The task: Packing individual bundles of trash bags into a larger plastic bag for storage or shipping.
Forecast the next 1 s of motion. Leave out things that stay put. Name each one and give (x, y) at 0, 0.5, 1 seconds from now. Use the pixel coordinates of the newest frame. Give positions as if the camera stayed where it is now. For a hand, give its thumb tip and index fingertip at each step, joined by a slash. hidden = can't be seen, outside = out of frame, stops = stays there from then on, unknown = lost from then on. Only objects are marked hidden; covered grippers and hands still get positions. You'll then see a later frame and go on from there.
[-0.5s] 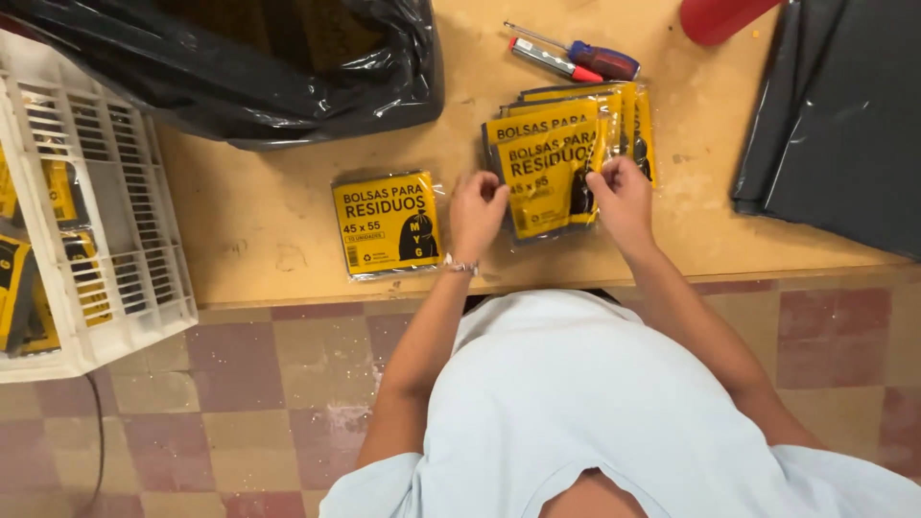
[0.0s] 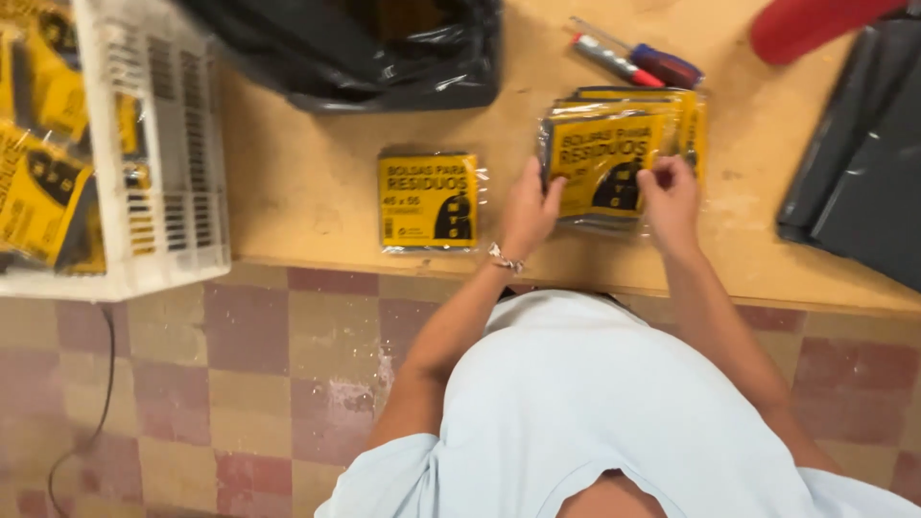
yellow packet of trash bags: (602, 167) (426, 201) (424, 198)
left hand: (560, 179)/(538, 159) (391, 199)/(371, 191) (555, 188)/(536, 173)
right hand: (640, 170)/(647, 168) (469, 203)/(480, 191) (622, 200)/(650, 172)

